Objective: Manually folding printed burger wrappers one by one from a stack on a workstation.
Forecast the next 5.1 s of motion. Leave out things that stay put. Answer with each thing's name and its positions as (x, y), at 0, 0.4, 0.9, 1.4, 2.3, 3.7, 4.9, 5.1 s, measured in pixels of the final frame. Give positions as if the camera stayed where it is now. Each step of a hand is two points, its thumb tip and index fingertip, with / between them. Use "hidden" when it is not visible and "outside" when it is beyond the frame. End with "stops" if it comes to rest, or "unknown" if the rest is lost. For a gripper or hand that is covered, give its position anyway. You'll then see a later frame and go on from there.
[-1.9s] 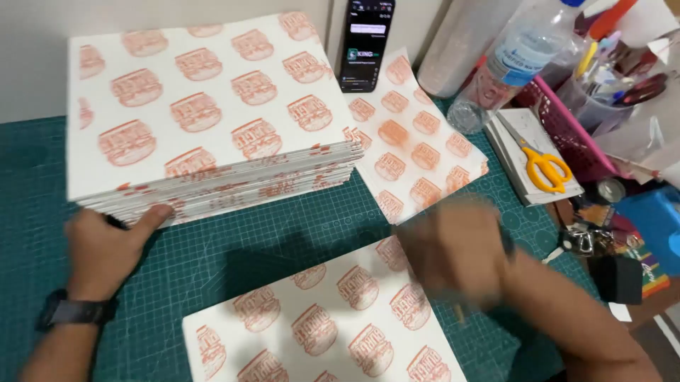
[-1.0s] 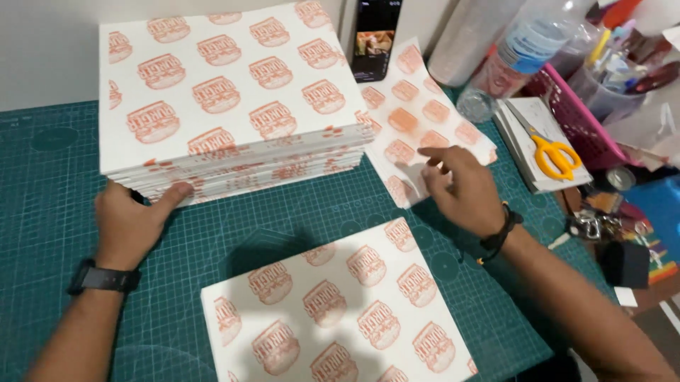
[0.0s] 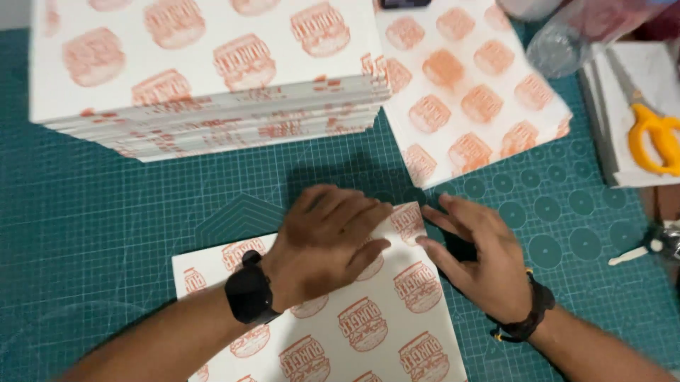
left hand: (389, 240)/(388, 209) (384, 235)/(377, 196) (354, 226)/(356, 235) (351, 228)/(363, 238) (352, 246)/(370, 237) (354, 243)/(359, 247) (350, 242)/(366, 251) (350, 248)/(363, 250)
right hand: (422, 247)/(445, 203) (425, 243)/(433, 213) (436, 256)/(427, 234) (428, 234)/(451, 193) (424, 234)/(441, 192) (411, 240)/(430, 190) (411, 233)/(425, 190) (425, 248)/(439, 221)

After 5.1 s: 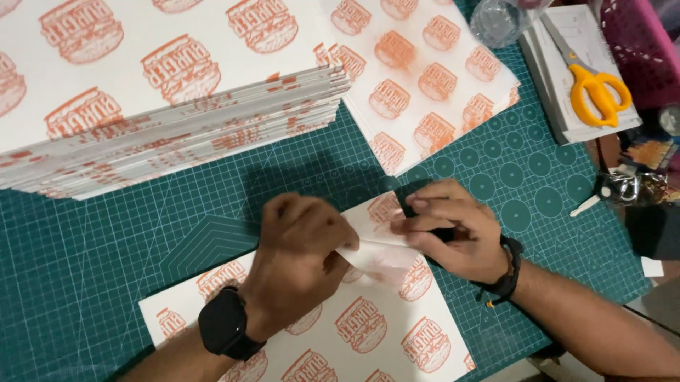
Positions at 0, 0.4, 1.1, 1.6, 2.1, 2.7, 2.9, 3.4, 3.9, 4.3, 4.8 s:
left hand: (336, 251)/(349, 250) (332, 251)/(349, 250) (333, 248)/(351, 251) (331, 249)/(349, 247) (335, 251)/(349, 250) (332, 248)/(359, 234) (333, 250)/(352, 245) stops
right hand: (410, 236)/(421, 207) (400, 237)/(411, 201) (396, 225)/(405, 176) (394, 230)/(405, 191) (415, 238)/(423, 207) (395, 223)/(396, 182) (397, 234)/(402, 205) (408, 234)/(413, 204) (419, 235)/(415, 200) (404, 232)/(412, 206) (399, 234)/(403, 204)

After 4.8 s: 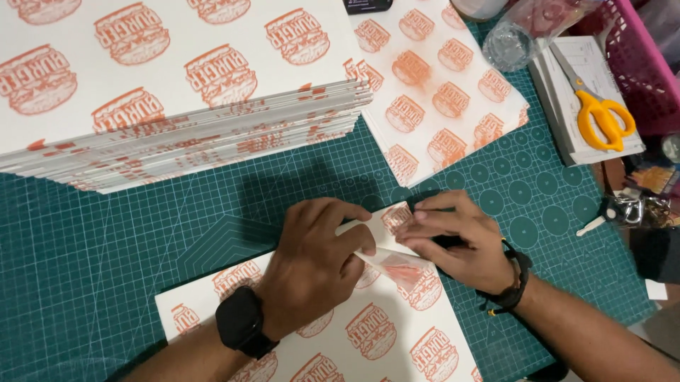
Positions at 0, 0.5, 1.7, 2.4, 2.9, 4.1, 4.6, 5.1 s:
left hand: (344, 254)/(365, 252) (347, 250)/(372, 239) (345, 251)/(367, 253) (348, 255)/(373, 237) (348, 255)/(373, 246) (353, 253)/(366, 254) (351, 253)/(365, 255) (353, 251)/(368, 260)
right hand: (411, 243)/(417, 213) (404, 234)/(416, 191) (410, 243)/(419, 223) (407, 237)/(422, 200) (406, 234)/(423, 184) (415, 247)/(430, 219) (434, 241)/(436, 218) (435, 237)/(437, 202)

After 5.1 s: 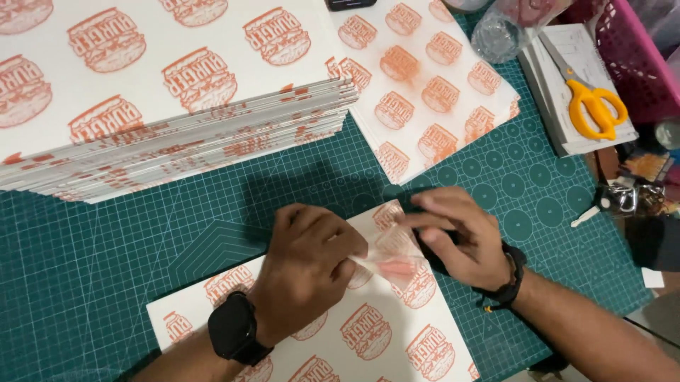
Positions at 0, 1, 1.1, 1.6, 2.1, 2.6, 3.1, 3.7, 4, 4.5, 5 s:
left hand: (343, 251)/(358, 259) (340, 258)/(354, 254) (344, 256)/(359, 256) (338, 257)/(358, 258) (339, 255)/(358, 260) (341, 256)/(361, 258) (341, 251)/(358, 252) (333, 255)/(358, 244) (334, 252)/(358, 255) (337, 255)/(358, 254) (337, 255)/(353, 248)
right hand: (425, 234)/(424, 198) (407, 230)/(414, 189) (397, 234)/(405, 189) (398, 234)/(404, 195) (399, 232)/(404, 194) (403, 232)/(405, 206) (397, 241)/(404, 207) (413, 226)/(418, 199) (406, 237)/(406, 216) (405, 241)/(415, 219) (411, 234)/(422, 209)

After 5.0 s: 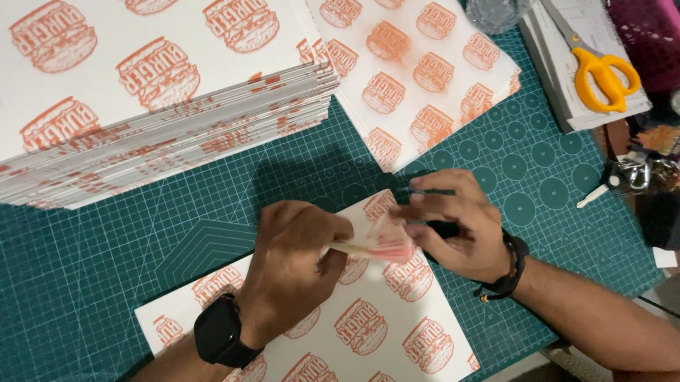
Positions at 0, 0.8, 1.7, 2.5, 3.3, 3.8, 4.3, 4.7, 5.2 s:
bunch of burger-print wrappers: (312, 326) (311, 326) (310, 326) (310, 327) (317, 331) outside (28, 369) (30, 340) (31, 338)
left hand: (328, 250)/(344, 242) (327, 250)/(348, 249) (323, 250)/(346, 250) (327, 254)/(345, 247) (357, 260)/(367, 258) outside outside outside outside
right hand: (405, 225)/(415, 199) (401, 231)/(411, 212) (403, 233)/(411, 206) (395, 234)/(398, 206) (460, 253)/(481, 202) (490, 184)/(484, 153) (478, 120)/(461, 97) (478, 110)/(454, 96) (447, 185)/(465, 151)

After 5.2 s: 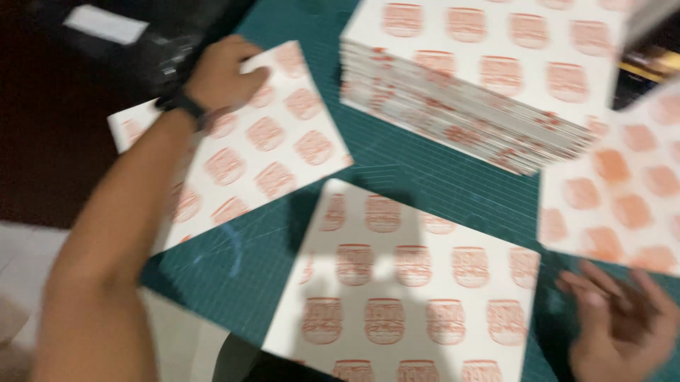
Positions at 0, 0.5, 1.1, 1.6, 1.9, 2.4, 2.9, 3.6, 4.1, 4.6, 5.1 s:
bunch of burger-print wrappers: (406, 297) (406, 297) (406, 297) (406, 285) (413, 283) (407, 289) (406, 291) (405, 292) (403, 292) (408, 291) (410, 292)
left hand: (265, 70)/(266, 67) (461, 233)/(452, 202) (503, 258)/(512, 235) (477, 247)/(479, 254) (482, 246)/(498, 250) (470, 252)/(487, 256) (471, 247)/(488, 256) (474, 254)/(486, 258) (469, 251)/(483, 257) (469, 246)/(484, 257) (471, 251)/(477, 261)
right hand: (592, 286)/(634, 272) (524, 280)/(554, 251) (522, 285)/(541, 260) (528, 282)/(562, 254) (556, 287)/(584, 266) (530, 289)/(557, 279) (532, 292)/(558, 279) (534, 276)/(556, 255) (532, 280)/(534, 272) (536, 288)/(556, 280) (554, 287)/(553, 277)

